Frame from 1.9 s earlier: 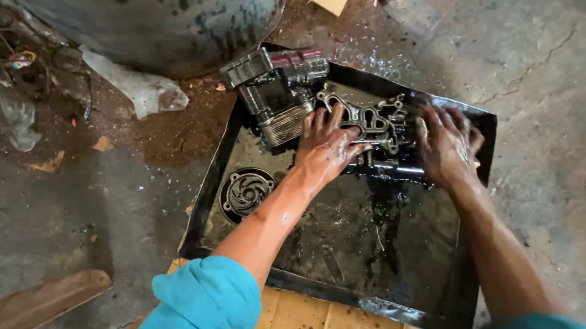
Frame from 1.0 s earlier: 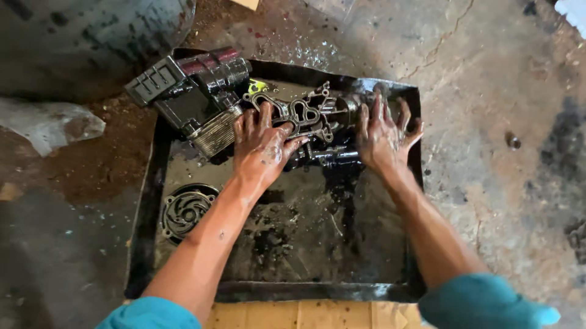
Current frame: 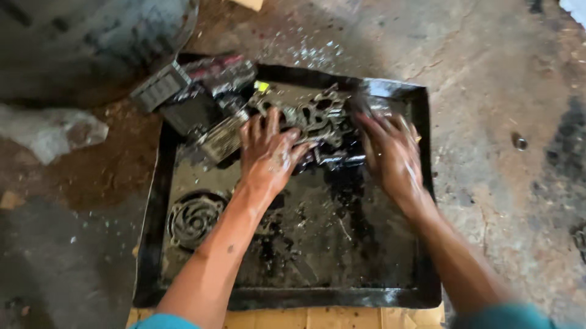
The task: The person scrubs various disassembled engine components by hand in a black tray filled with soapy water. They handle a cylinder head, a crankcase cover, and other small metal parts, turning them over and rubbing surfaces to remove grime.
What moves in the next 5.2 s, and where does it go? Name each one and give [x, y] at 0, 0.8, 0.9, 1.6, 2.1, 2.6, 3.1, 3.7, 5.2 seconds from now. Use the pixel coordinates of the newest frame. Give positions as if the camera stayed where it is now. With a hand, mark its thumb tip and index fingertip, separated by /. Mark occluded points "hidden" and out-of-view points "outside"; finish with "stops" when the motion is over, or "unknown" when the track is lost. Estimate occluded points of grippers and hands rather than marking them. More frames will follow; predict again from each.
oil filter housing with yellow cap: [331, 128] [349, 117] [338, 118] [358, 121] [347, 122] [331, 116] [330, 114] [334, 121] [274, 154]
dark greasy scrubbing rag: [366, 110] [258, 157] [249, 157] [362, 168] [353, 151] [345, 122] [331, 135] [333, 174] hidden
left hand: [305, 144]/[294, 130] [312, 138]/[317, 110] [293, 134]/[295, 116] [318, 158]/[308, 91] [323, 173]/[293, 139] [307, 179]/[272, 140] [309, 172]/[270, 136] [305, 179]/[273, 134] [278, 197]/[272, 106]
right hand: [365, 138]/[361, 116] [275, 195]/[266, 180] [261, 178]/[251, 164] [357, 181]/[353, 158] [337, 164]/[342, 138] [322, 137]/[334, 116] [312, 151]/[321, 135] [334, 190]/[340, 167] [278, 150]/[266, 129]

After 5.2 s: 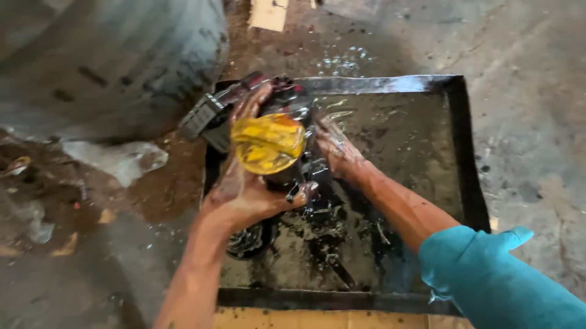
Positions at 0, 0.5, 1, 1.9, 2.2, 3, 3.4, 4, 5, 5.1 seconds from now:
oil filter housing with yellow cap: [291, 155] [257, 140] [276, 146] [292, 154] [297, 159] [243, 155] [244, 157] [261, 146] [242, 150] [243, 152]
dark greasy scrubbing rag: hidden [324, 159] [256, 51] [356, 90] [342, 79] [332, 127] [329, 144] [323, 173] [325, 144] [318, 140]
left hand: [304, 195]/[279, 113] [257, 168]/[224, 102] [288, 173]/[256, 104] [283, 161]/[249, 84] [302, 144]/[261, 91] [218, 126]/[205, 105] [217, 98]/[193, 81] [226, 87]/[198, 81] [208, 102]/[182, 92] [206, 96]/[182, 89]
right hand: [315, 148]/[302, 128] [331, 165]/[314, 136] [268, 55]/[255, 25] [344, 76]/[342, 74] [340, 68]/[339, 74] [300, 154]/[290, 136] [328, 141]/[326, 125] [340, 150]/[330, 157] [314, 130]/[320, 116] [314, 138]/[309, 124]

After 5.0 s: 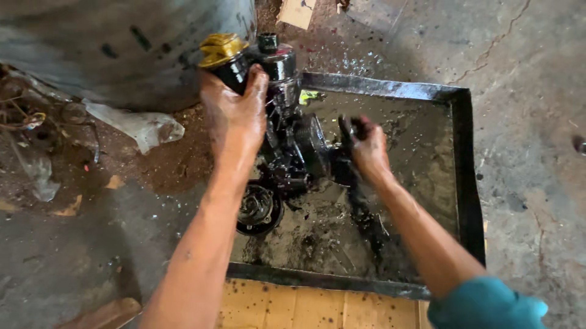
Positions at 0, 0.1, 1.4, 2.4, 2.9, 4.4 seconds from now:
oil filter housing with yellow cap: [282, 123] [283, 125] [278, 128] [309, 138] [312, 113] [337, 108]
dark greasy scrubbing rag: [350, 135] [343, 131] [331, 117] [354, 125] [347, 115] [468, 6]
left hand: [260, 75]/[238, 63] [261, 68]/[239, 59] [268, 100]/[243, 72] [310, 47]/[260, 26] [319, 90]/[280, 64] [361, 88]/[330, 31]
right hand: [342, 120]/[348, 109] [341, 128]/[336, 115] [320, 139]/[317, 112] [344, 160]/[335, 135] [349, 131]/[343, 109] outside

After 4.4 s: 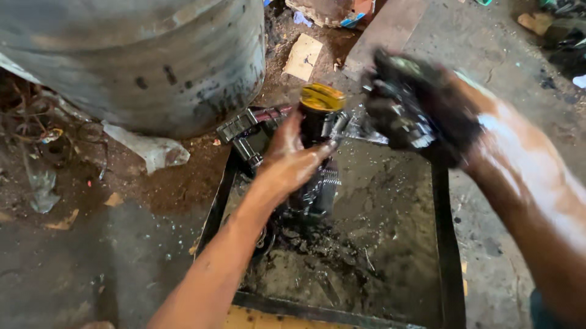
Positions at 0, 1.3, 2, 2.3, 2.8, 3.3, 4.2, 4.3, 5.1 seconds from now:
oil filter housing with yellow cap: [316, 160] [303, 176] [301, 178] [312, 167] [346, 164] [344, 157] [362, 157] [375, 157] [378, 180]
dark greasy scrubbing rag: [403, 101] [349, 153] [346, 182] [345, 193] [343, 211] [401, 189] [393, 137] [398, 139] [328, 168]
left hand: [335, 145]/[310, 100] [303, 163]/[308, 141] [298, 208]/[281, 146] [310, 202]/[304, 130] [334, 190]/[315, 153] [323, 153]/[320, 151] [344, 170]/[352, 151] [378, 177]/[380, 162] [366, 209]/[361, 203]
right hand: [395, 59]/[366, 71] [350, 166]/[340, 143] [308, 168]/[300, 160] [324, 196]/[318, 188] [341, 207]/[340, 196] [419, 166]/[390, 158] [384, 114]/[386, 100] [384, 128]/[382, 104] [332, 187]/[320, 163]

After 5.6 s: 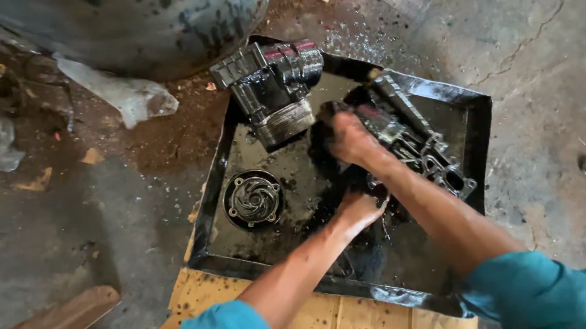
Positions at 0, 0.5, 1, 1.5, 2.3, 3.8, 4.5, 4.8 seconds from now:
oil filter housing with yellow cap: [407, 142] [429, 146] [429, 146] [428, 139] [427, 136] [412, 155] [413, 180] [385, 170]
dark greasy scrubbing rag: [328, 123] [315, 145] [349, 162] [391, 128] [391, 124] [442, 177] [431, 150] [386, 88]
left hand: [387, 193]/[383, 185] [327, 195]/[320, 184] [330, 153]/[321, 137] [354, 114]/[383, 127] [341, 113]/[368, 126] [353, 164]/[379, 125] [390, 212]/[391, 159] [368, 204]/[339, 167]
right hand: [336, 139]/[334, 128] [320, 163]/[318, 147] [349, 179]/[343, 160] [406, 154]/[374, 117] [396, 157]/[371, 117] [424, 203]/[416, 172] [443, 157]/[440, 158] [387, 95]/[379, 83]

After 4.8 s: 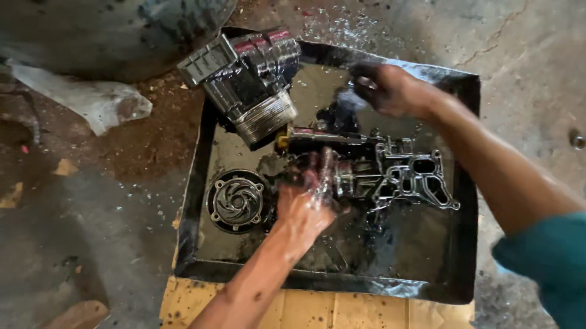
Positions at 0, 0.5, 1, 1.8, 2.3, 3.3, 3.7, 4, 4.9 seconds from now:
oil filter housing with yellow cap: [366, 169] [349, 171] [353, 169] [350, 175] [355, 175] [354, 181] [352, 180] [352, 187] [356, 159]
dark greasy scrubbing rag: [364, 84] [355, 96] [351, 136] [317, 90] [379, 143] [420, 144] [319, 95] [352, 122] [331, 174]
left hand: [352, 204]/[321, 167] [337, 210]/[310, 146] [326, 196]/[309, 145] [291, 189]/[296, 134] [294, 186]/[301, 133] [280, 176]/[298, 137] [296, 185]/[297, 132] [280, 181]/[294, 131] [305, 194]/[293, 147]
right hand: [365, 91]/[357, 79] [378, 99]/[377, 106] [356, 152]/[355, 146] [329, 103]/[307, 90] [401, 165]/[379, 128] [419, 156]/[397, 151] [327, 108]/[313, 100] [348, 118]/[345, 118] [345, 194]/[318, 165]

